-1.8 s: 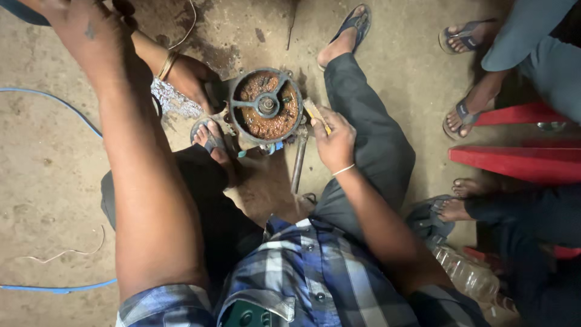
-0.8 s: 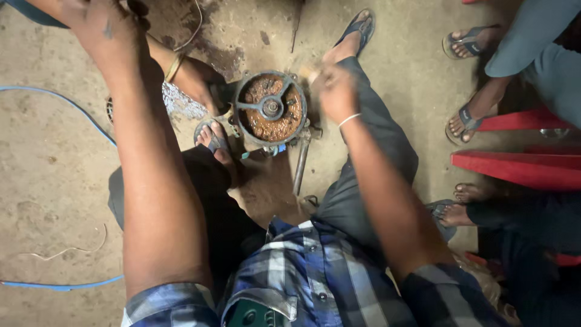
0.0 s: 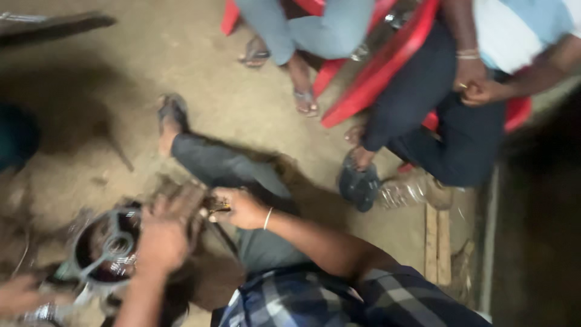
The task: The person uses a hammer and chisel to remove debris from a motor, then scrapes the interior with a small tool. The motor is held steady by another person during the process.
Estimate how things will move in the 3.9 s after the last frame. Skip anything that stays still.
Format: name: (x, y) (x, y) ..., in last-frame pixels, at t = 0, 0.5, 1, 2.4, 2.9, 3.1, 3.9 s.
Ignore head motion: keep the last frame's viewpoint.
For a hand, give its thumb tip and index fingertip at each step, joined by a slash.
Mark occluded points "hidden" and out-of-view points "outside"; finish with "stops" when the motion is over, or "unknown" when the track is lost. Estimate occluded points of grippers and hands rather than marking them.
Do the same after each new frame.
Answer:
small yellow-handled brush: (218, 205) (215, 218) (226, 199) (174, 198) (160, 187) (153, 185) (148, 182)
left hand: (196, 216)/(195, 187) (275, 268)/(279, 247) (423, 286)/(420, 252) unknown
right hand: (211, 218)/(210, 198) (208, 221)/(202, 204) (224, 194)/(213, 193) (187, 201)/(173, 196) (170, 192)/(158, 189) (168, 184)/(153, 185) (158, 183)/(140, 177)

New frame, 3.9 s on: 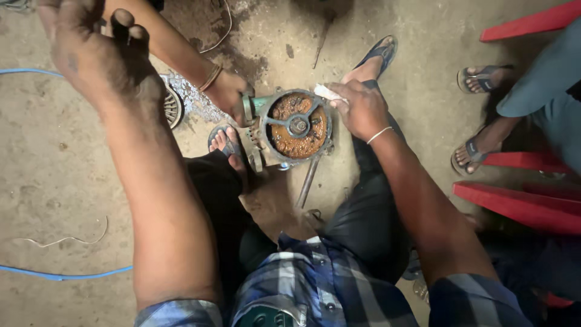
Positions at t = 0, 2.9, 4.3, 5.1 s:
small yellow-handled brush: (330, 94) (328, 172) (343, 141) (333, 139)
left hand: outside (100, 59)/(88, 52) (169, 77)/(151, 65) (179, 75)/(174, 78)
right hand: (334, 103)/(330, 86) (327, 172)/(327, 164) (345, 148)/(344, 135) (335, 143)/(329, 132)

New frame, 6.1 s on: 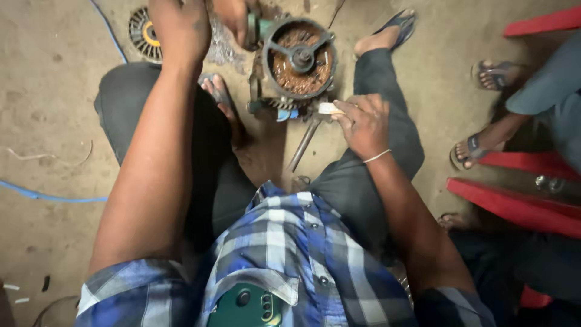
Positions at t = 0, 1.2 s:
small yellow-handled brush: (333, 109) (330, 97)
right hand: (334, 119)/(336, 105) (336, 103)/(329, 89)

